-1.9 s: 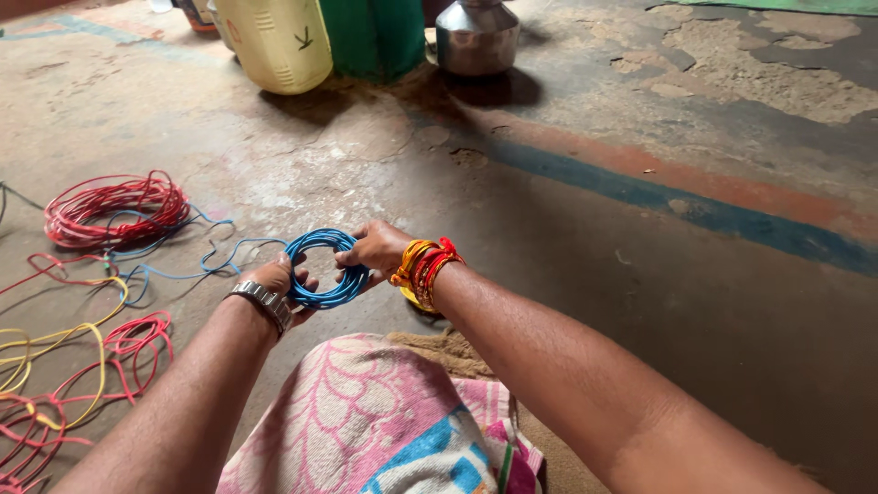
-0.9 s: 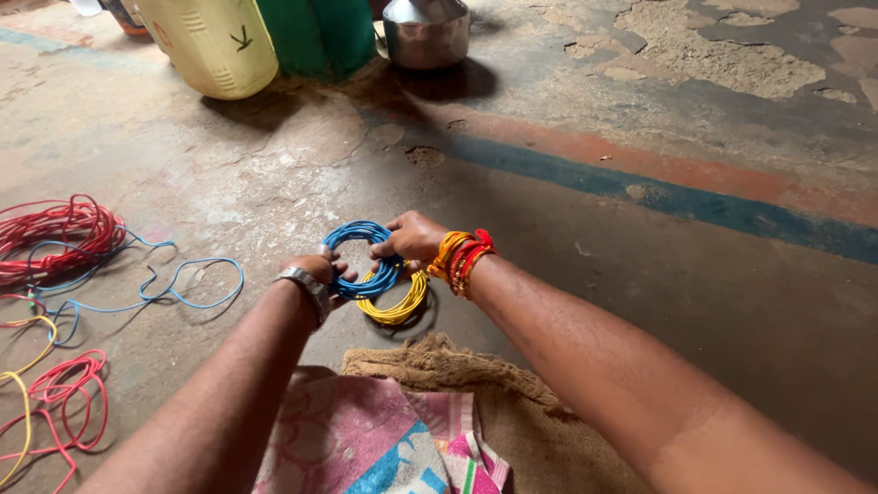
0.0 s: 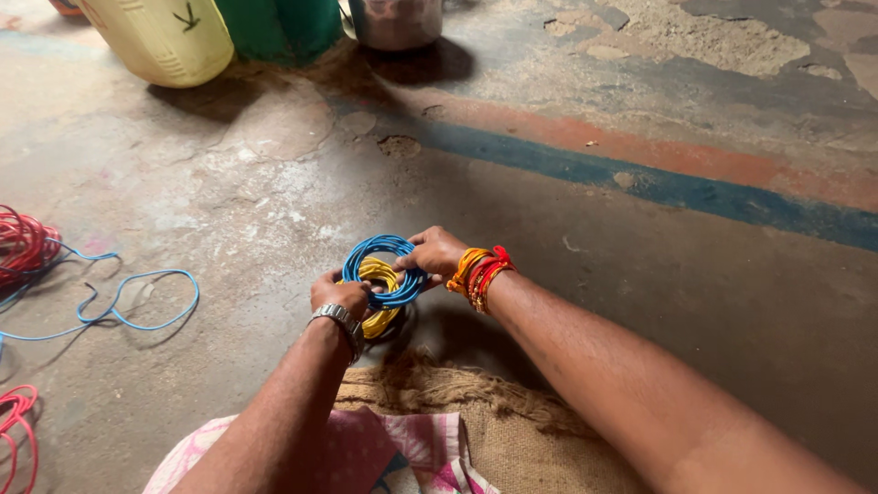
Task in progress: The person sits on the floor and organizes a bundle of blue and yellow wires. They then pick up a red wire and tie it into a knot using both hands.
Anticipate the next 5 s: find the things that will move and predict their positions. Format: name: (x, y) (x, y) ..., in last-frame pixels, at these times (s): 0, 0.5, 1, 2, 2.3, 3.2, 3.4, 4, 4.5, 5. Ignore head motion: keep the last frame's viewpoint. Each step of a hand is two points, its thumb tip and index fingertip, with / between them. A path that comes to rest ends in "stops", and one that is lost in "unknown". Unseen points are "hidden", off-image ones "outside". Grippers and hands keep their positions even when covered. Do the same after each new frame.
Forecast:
coil of blue wire: (384, 270) (391, 276) (379, 277) (367, 288) (366, 290) (363, 292) (357, 289) (354, 292) (356, 291) (368, 302)
left hand: (369, 282)/(351, 268) (377, 291)/(355, 279) (366, 294)/(343, 280) (350, 303)/(334, 295) (355, 305)/(331, 302) (347, 309)/(319, 303) (347, 311)/(321, 303) (354, 309)/(312, 296) (359, 291)/(320, 289) (334, 304)/(294, 294)
right hand: (400, 259)/(400, 252) (403, 270)/(407, 259) (396, 267)/(398, 260) (388, 280)/(386, 261) (379, 280)/(390, 258) (374, 281)/(382, 259) (370, 277)/(379, 250) (353, 286)/(360, 253) (350, 290)/(352, 257) (336, 296)/(338, 265)

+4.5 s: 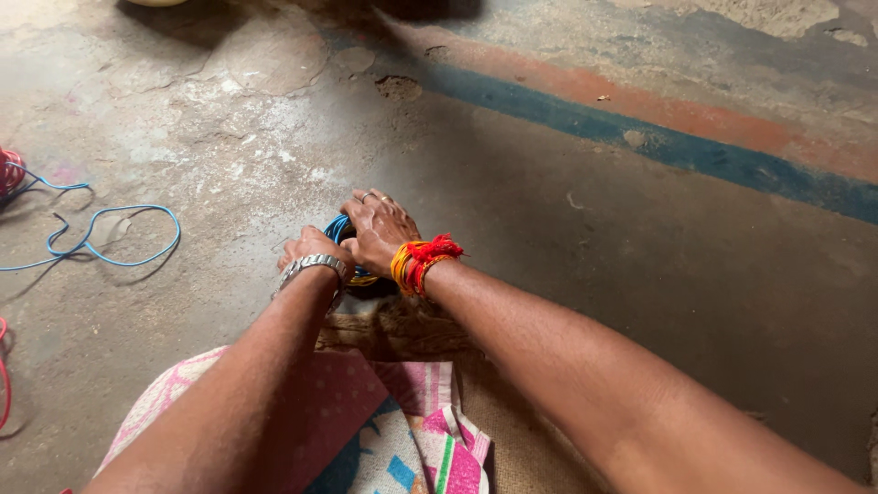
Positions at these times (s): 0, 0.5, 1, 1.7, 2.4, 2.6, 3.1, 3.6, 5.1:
coil of blue wire: (354, 244) (359, 268) stops
left hand: (356, 245)/(313, 241) (329, 257)/(287, 246) (298, 278)/(264, 276) (227, 317)/(181, 310) (144, 342)/(89, 333) (112, 352)/(49, 336) (84, 363)/(17, 354) (38, 399)/outside outside
right hand: (347, 244)/(349, 209) (333, 249)/(335, 216) (294, 267)/(297, 235) (211, 300)/(212, 263) (139, 329)/(136, 289) (112, 332)/(107, 289) (79, 346)/(82, 301) (43, 392)/(41, 345) outside

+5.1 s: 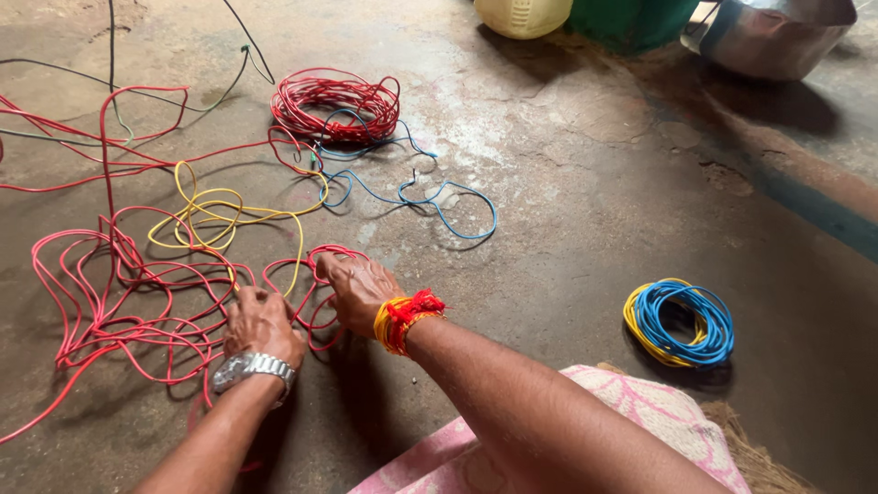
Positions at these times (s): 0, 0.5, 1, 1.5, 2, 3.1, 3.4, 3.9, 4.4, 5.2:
loose red wire: (322, 288) (319, 287) (303, 277) (275, 289) (242, 338) (216, 333) (212, 354) (212, 336) (217, 340) (201, 306)
left hand: (293, 330)/(285, 310) (258, 306)/(257, 306) (239, 328)/(226, 312) (314, 302)/(276, 268) (281, 356)/(268, 346) (232, 346)/(223, 328) (262, 299)/(233, 252) (189, 242)/(191, 261) (199, 235)/(219, 244) (216, 255)/(238, 270)
right hand: (329, 298)/(326, 273) (336, 283)/(334, 269) (331, 234)/(333, 253) (292, 240)/(285, 269) (261, 308)/(268, 299) (359, 145)/(339, 151) (255, 266)/(259, 276) (278, 242)/(311, 247) (296, 233)/(290, 193) (328, 203)/(318, 192)

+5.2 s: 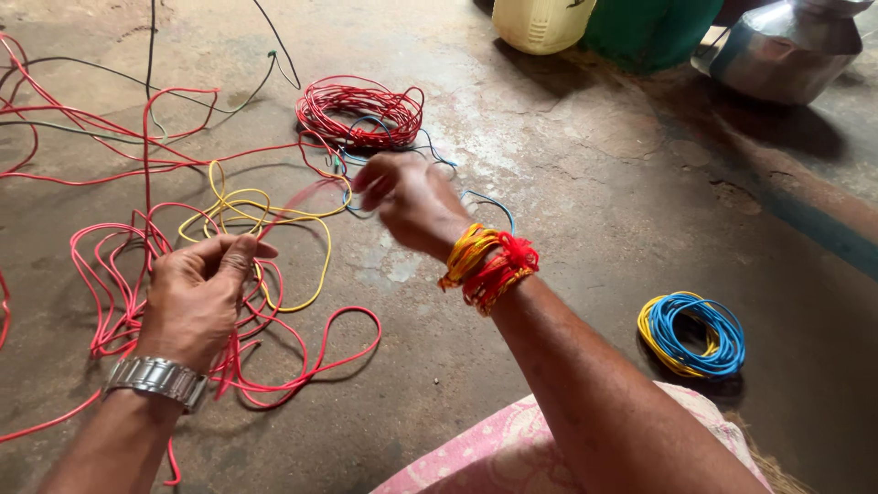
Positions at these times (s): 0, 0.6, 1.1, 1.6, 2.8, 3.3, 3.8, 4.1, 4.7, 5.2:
loose red wire: (272, 281) (286, 280) (265, 258) (268, 279) (265, 261) (272, 284) (285, 283) (290, 280) (283, 249) (300, 287)
left hand: (252, 240)/(272, 257) (278, 253)/(280, 287) (236, 228)/(237, 247) (269, 236)/(258, 242) (166, 252)/(176, 239) (197, 206)/(181, 212) (281, 219)/(266, 219) (282, 220)/(268, 220) (258, 262)/(274, 274) (298, 260)/(297, 259)
right hand: (365, 193)/(354, 181) (370, 183)/(349, 184) (390, 180)/(373, 179) (285, 242)/(272, 236) (413, 155)/(385, 140) (387, 231)/(365, 233) (310, 291)/(290, 241) (300, 261)/(303, 251) (357, 174)/(353, 181) (304, 279)/(302, 263)

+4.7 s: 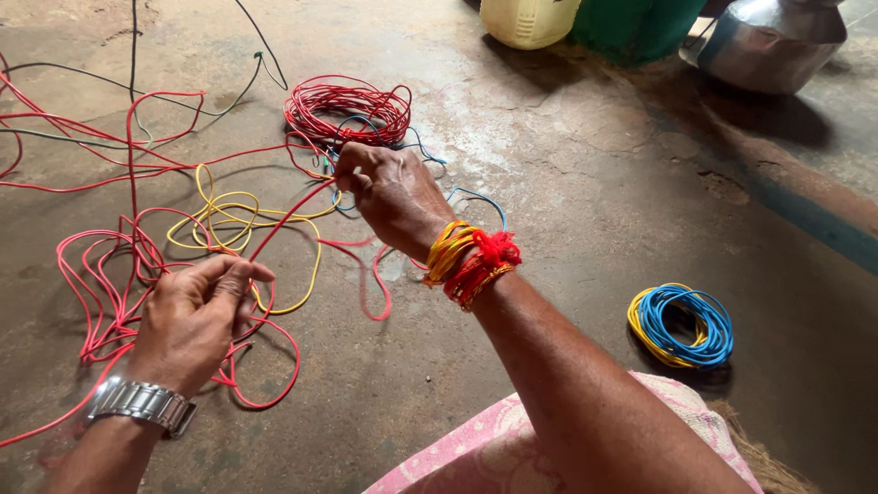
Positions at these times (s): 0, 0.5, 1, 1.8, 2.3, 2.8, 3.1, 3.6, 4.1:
loose red wire: (274, 254) (292, 291) (282, 277) (276, 293) (264, 322) (267, 303) (259, 313) (256, 300) (260, 304)
left hand: (250, 268)/(266, 279) (289, 265)/(290, 263) (247, 303)/(263, 308) (254, 322)/(263, 317) (251, 325)/(248, 315) (242, 331)/(237, 330) (240, 324)/(231, 318) (255, 328)/(255, 353) (243, 329)/(246, 328)
right hand: (346, 177)/(342, 183) (295, 283)/(294, 267) (334, 238)/(332, 248) (313, 248)/(314, 255) (265, 306)/(268, 309) (323, 253)/(323, 258) (280, 291)/(283, 294) (304, 254)/(288, 264) (278, 284)/(282, 281)

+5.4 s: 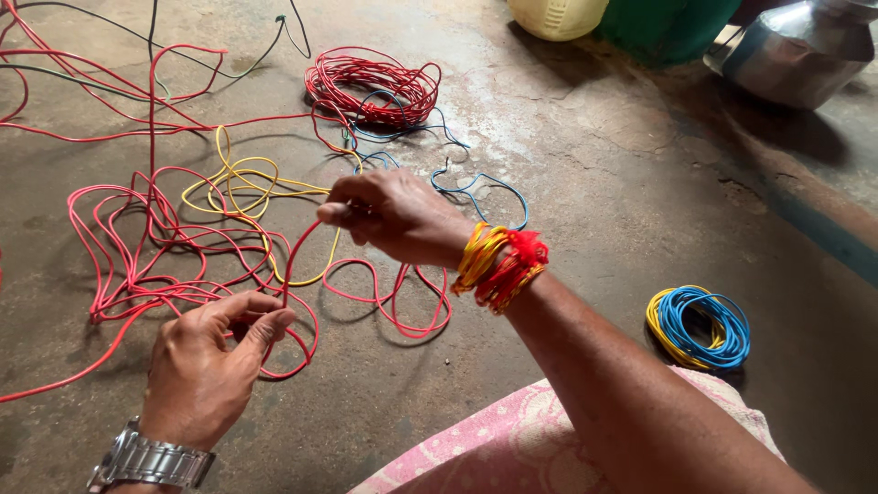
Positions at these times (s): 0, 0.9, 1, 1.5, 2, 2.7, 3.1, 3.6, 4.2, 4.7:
loose red wire: (288, 272) (294, 284) (285, 279) (295, 284) (327, 225) (288, 254) (285, 255) (270, 249) (273, 265) (278, 268)
left hand: (295, 310)/(279, 311) (210, 282)/(217, 288) (192, 279)/(199, 281) (263, 301)/(272, 303) (245, 281)/(229, 278) (258, 293)/(273, 304) (223, 274)/(226, 276) (232, 275)/(239, 281) (242, 280)/(245, 275) (262, 287)/(282, 305)
right hand: (329, 212)/(337, 219) (366, 201)/(367, 210) (371, 190)/(374, 205) (376, 172)/(374, 188) (377, 145)/(372, 165) (351, 167)/(344, 187) (325, 219)/(338, 222) (332, 211)/(325, 221) (290, 257)/(298, 245) (309, 240)/(301, 245)

